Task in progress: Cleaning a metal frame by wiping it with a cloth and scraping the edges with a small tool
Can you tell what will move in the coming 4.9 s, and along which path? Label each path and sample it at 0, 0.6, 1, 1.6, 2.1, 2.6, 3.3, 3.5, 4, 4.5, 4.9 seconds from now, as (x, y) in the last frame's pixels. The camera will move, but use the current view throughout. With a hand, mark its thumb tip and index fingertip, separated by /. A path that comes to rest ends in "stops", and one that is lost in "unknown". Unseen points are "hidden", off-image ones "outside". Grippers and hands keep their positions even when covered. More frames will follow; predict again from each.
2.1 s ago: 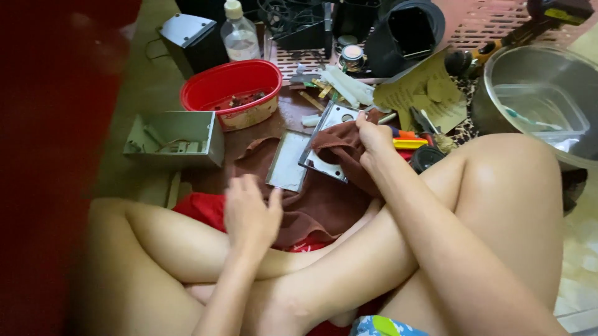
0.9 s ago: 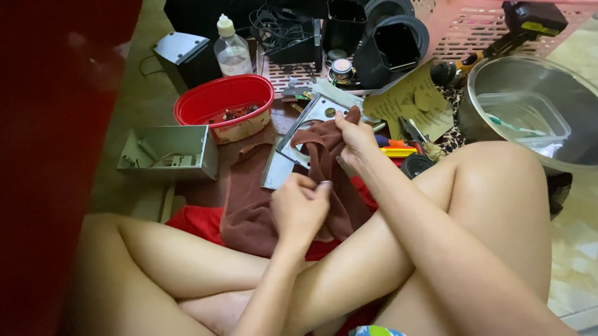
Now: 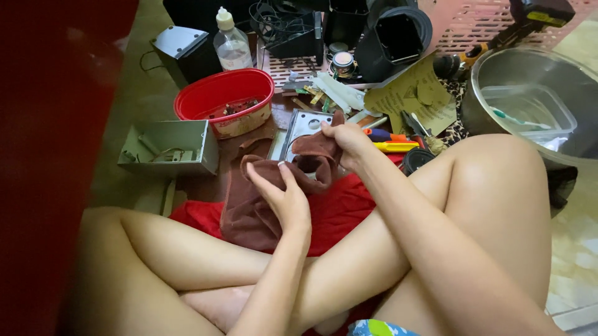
metal frame with round cutout: (306, 142) (287, 152) (288, 154) (281, 151) (273, 147) (301, 121) (283, 151) (302, 124) (279, 151) (250, 154) (258, 143)
brown cloth: (271, 187) (270, 185) (270, 184) (266, 184) (265, 185) (278, 182) (268, 192) (277, 186) (293, 186) (301, 172) (285, 183)
left hand: (282, 167)/(248, 163) (276, 171)/(277, 173) (270, 168)/(274, 175) (269, 179)/(268, 176) (265, 179)/(269, 177) (255, 185)/(261, 184) (271, 184)/(279, 176) (304, 199)/(306, 189) (271, 152)/(273, 149) (255, 154)/(263, 145) (273, 157)/(273, 151)
right hand: (321, 121)/(325, 126) (288, 162)/(313, 150) (303, 154)/(318, 152) (287, 165)/(307, 159) (286, 150)/(300, 156) (311, 123)/(316, 120) (301, 146)/(311, 146) (314, 125)/(320, 126) (300, 127)/(299, 137) (318, 111)/(312, 121) (264, 139)/(264, 105)

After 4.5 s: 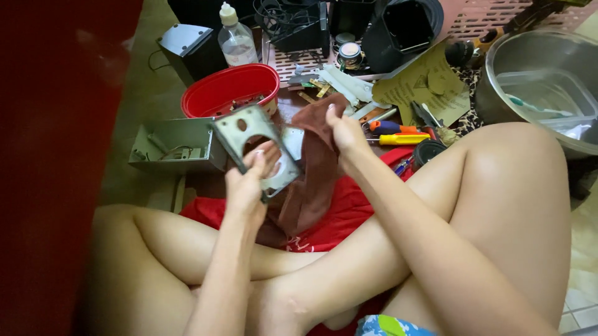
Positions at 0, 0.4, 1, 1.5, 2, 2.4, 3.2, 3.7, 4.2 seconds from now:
metal frame with round cutout: (257, 151) (265, 140) (324, 154) (280, 143) (306, 174) (284, 160) (249, 169) (258, 157) (326, 153)
brown cloth: (308, 168) (291, 181) (279, 191) (300, 186) (329, 173) (319, 168) (323, 173) (321, 179) (321, 198)
left hand: (262, 151)/(269, 142) (280, 154)/(280, 148) (319, 184)/(316, 167) (292, 167)/(292, 150) (315, 185)/(316, 173) (284, 168)/(293, 160) (237, 157)/(249, 183) (251, 150)/(259, 179) (263, 159)/(245, 157)
right hand: (323, 106)/(319, 116) (269, 136)/(268, 102) (327, 102)/(318, 114) (287, 120)/(279, 125) (342, 108)/(337, 124) (330, 101)/(313, 108) (346, 177)/(365, 163) (307, 119)/(318, 135) (338, 125)/(336, 136)

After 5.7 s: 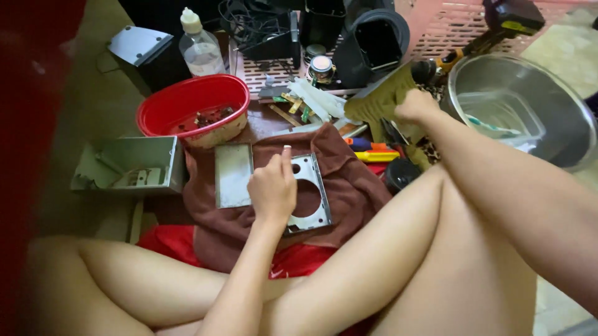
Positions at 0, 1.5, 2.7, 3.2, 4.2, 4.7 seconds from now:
metal frame with round cutout: (305, 194) (298, 197) (298, 198) (273, 193) (277, 210) (277, 209)
small folded sandpaper piece: hidden (281, 159) (281, 170) (276, 158) (287, 181) (290, 178)
left hand: (290, 152)/(284, 172) (283, 213)/(272, 221) (297, 218)/(274, 221) (258, 195)/(253, 195) (276, 209)/(266, 203) (272, 208)/(267, 205)
right hand: (399, 109)/(406, 107) (289, 173)/(290, 167) (292, 179)/(298, 175) (277, 172)/(289, 173) (283, 198)/(300, 190) (302, 190)/(302, 182)

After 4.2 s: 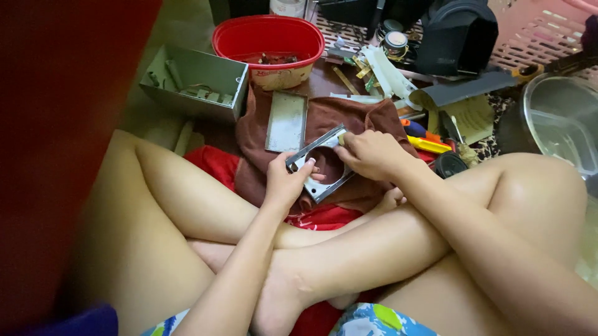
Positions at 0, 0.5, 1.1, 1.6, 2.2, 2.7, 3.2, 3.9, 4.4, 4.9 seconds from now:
right hand: (336, 152)/(351, 151) (353, 152)/(353, 145) (355, 155)/(355, 144) (357, 152)/(358, 142) (348, 158)/(343, 155) (356, 147)/(361, 144) (349, 162)/(355, 163) (350, 162)/(349, 160) (347, 159)/(350, 158) (348, 152)/(350, 155)

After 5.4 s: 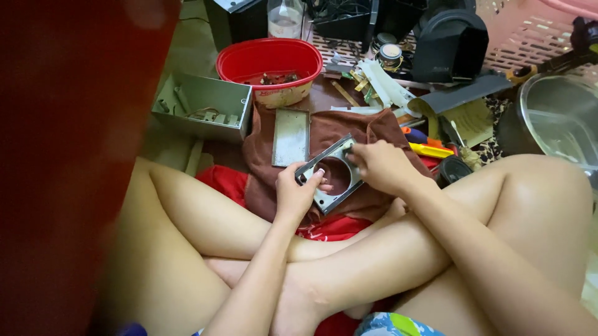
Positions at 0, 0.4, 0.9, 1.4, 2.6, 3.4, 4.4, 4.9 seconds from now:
small folded sandpaper piece: (348, 148) (377, 103) hidden hidden hidden hidden hidden hidden
right hand: (352, 159)/(357, 163) (375, 110)/(372, 108) (332, 181)/(306, 157) (352, 167)/(321, 150) (314, 163)/(316, 164) (313, 155)/(326, 162) (313, 153)/(330, 162) (344, 121)/(360, 139)

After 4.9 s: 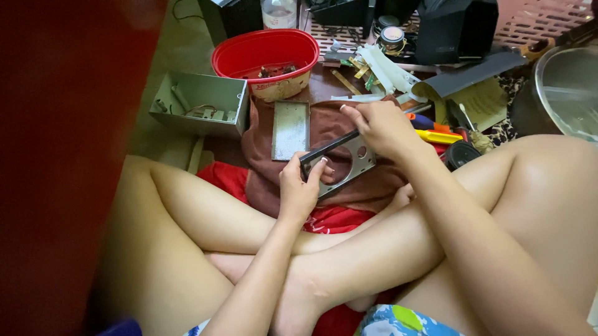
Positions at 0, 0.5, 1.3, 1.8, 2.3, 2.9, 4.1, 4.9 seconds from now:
metal frame with round cutout: (337, 162) (334, 167) (329, 172) (331, 160) (320, 157) (322, 163) (334, 169) (331, 170)
left hand: (324, 161)/(324, 163) (325, 160)/(325, 161) (322, 165)/(316, 161) (330, 159)/(316, 149) (318, 150)/(320, 159) (337, 154)/(323, 162) (337, 155)/(337, 161) (325, 142)/(329, 154)
right hand: (342, 109)/(360, 127) (319, 133)/(337, 141) (309, 153)/(321, 154) (316, 137)/(319, 137) (324, 111)/(325, 125) (324, 109)/(317, 116) (312, 124)/(321, 136) (309, 122)/(317, 125)

